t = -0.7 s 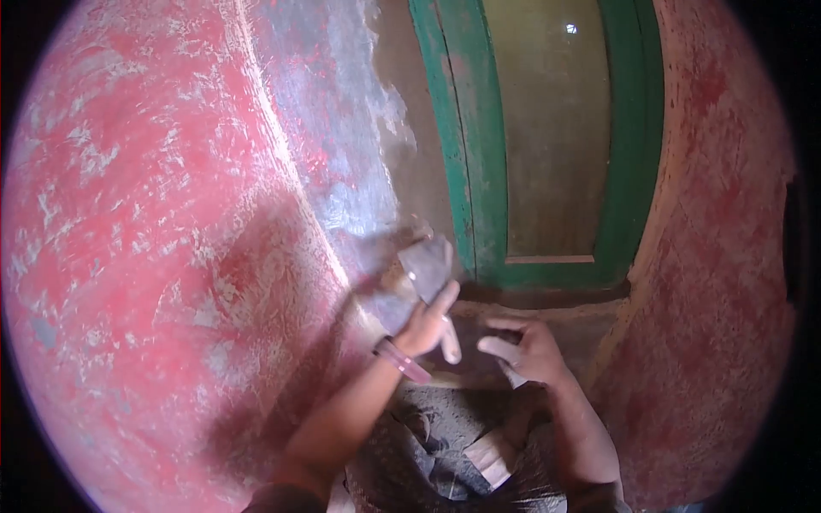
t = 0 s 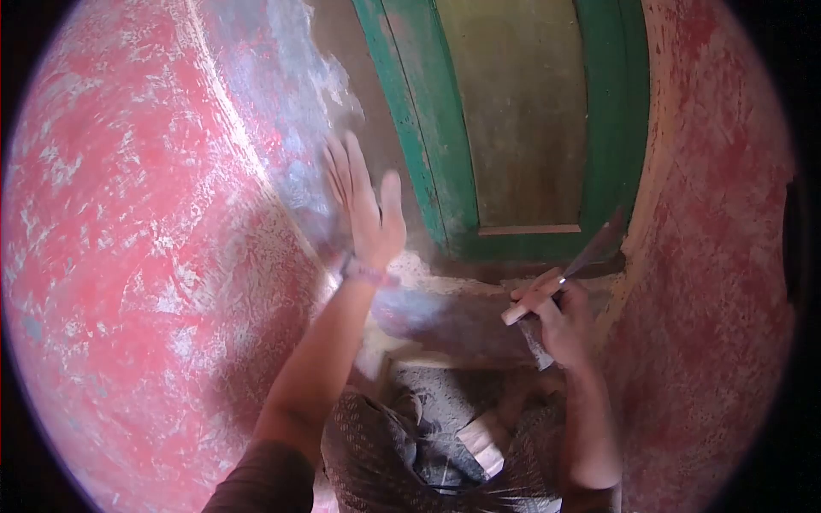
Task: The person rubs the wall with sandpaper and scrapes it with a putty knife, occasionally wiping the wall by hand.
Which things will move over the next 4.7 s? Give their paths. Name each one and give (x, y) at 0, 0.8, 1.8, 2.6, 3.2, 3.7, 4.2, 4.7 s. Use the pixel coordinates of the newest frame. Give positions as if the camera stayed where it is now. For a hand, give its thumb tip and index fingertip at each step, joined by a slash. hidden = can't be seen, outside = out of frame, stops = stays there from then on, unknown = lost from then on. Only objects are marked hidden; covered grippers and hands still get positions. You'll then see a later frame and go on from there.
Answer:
wooden-handled putty knife: (568, 273) (557, 264) (530, 262) (522, 260) (513, 261) (509, 261) stops
piece of sandpaper: (536, 344) (519, 332) (501, 327) (491, 284) (491, 326) (486, 320) (479, 318) (479, 317)
left hand: (394, 174)/(347, 134) (405, 104)/(370, 50) (366, 104)/(353, 50) outside (360, 27)/outside (422, 224)/(411, 174) (426, 216)/(414, 170) (405, 149)/(372, 102)
right hand: (528, 295)/(528, 302) (513, 285)/(515, 294) (493, 286)/(493, 292) (489, 283)/(490, 294) (475, 285)/(481, 293) (470, 288)/(475, 292) (462, 296)/(471, 299) (464, 290)/(471, 294)

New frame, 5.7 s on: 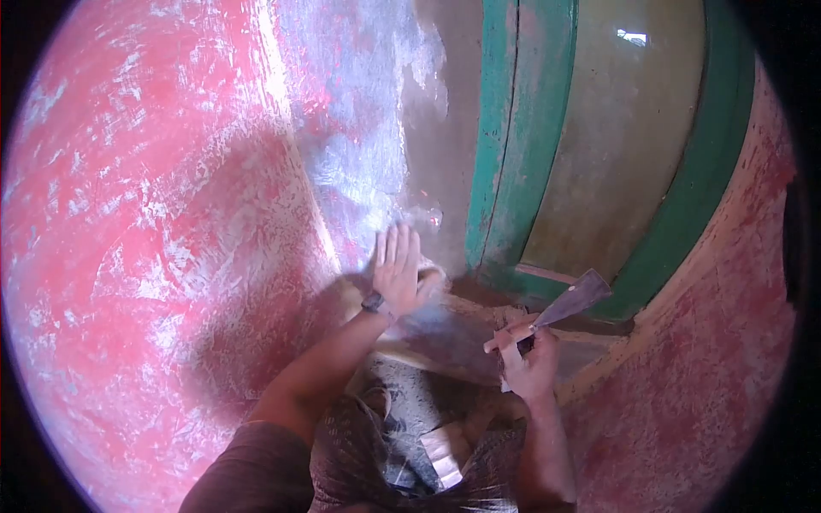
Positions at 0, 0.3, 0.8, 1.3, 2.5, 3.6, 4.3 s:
wooden-handled putty knife: (549, 314) (555, 314) (556, 313) (565, 315) (549, 311) (560, 318) (569, 318)
piece of sandpaper: (508, 362) (513, 351) (512, 352) (521, 353) (511, 363) (518, 367) (525, 364)
left hand: (436, 273)/(408, 229) (435, 220)/(392, 177) (470, 212)/(446, 152) (437, 106)/(384, 58) (495, 147)/(489, 75) (472, 147)/(466, 84) (460, 274)/(462, 227)
right hand: (503, 331)/(507, 336) (506, 331)/(512, 334) (507, 331)/(513, 333) (518, 333)/(522, 339) (500, 336)/(507, 339) (511, 335)/(517, 343) (519, 333)/(524, 343)

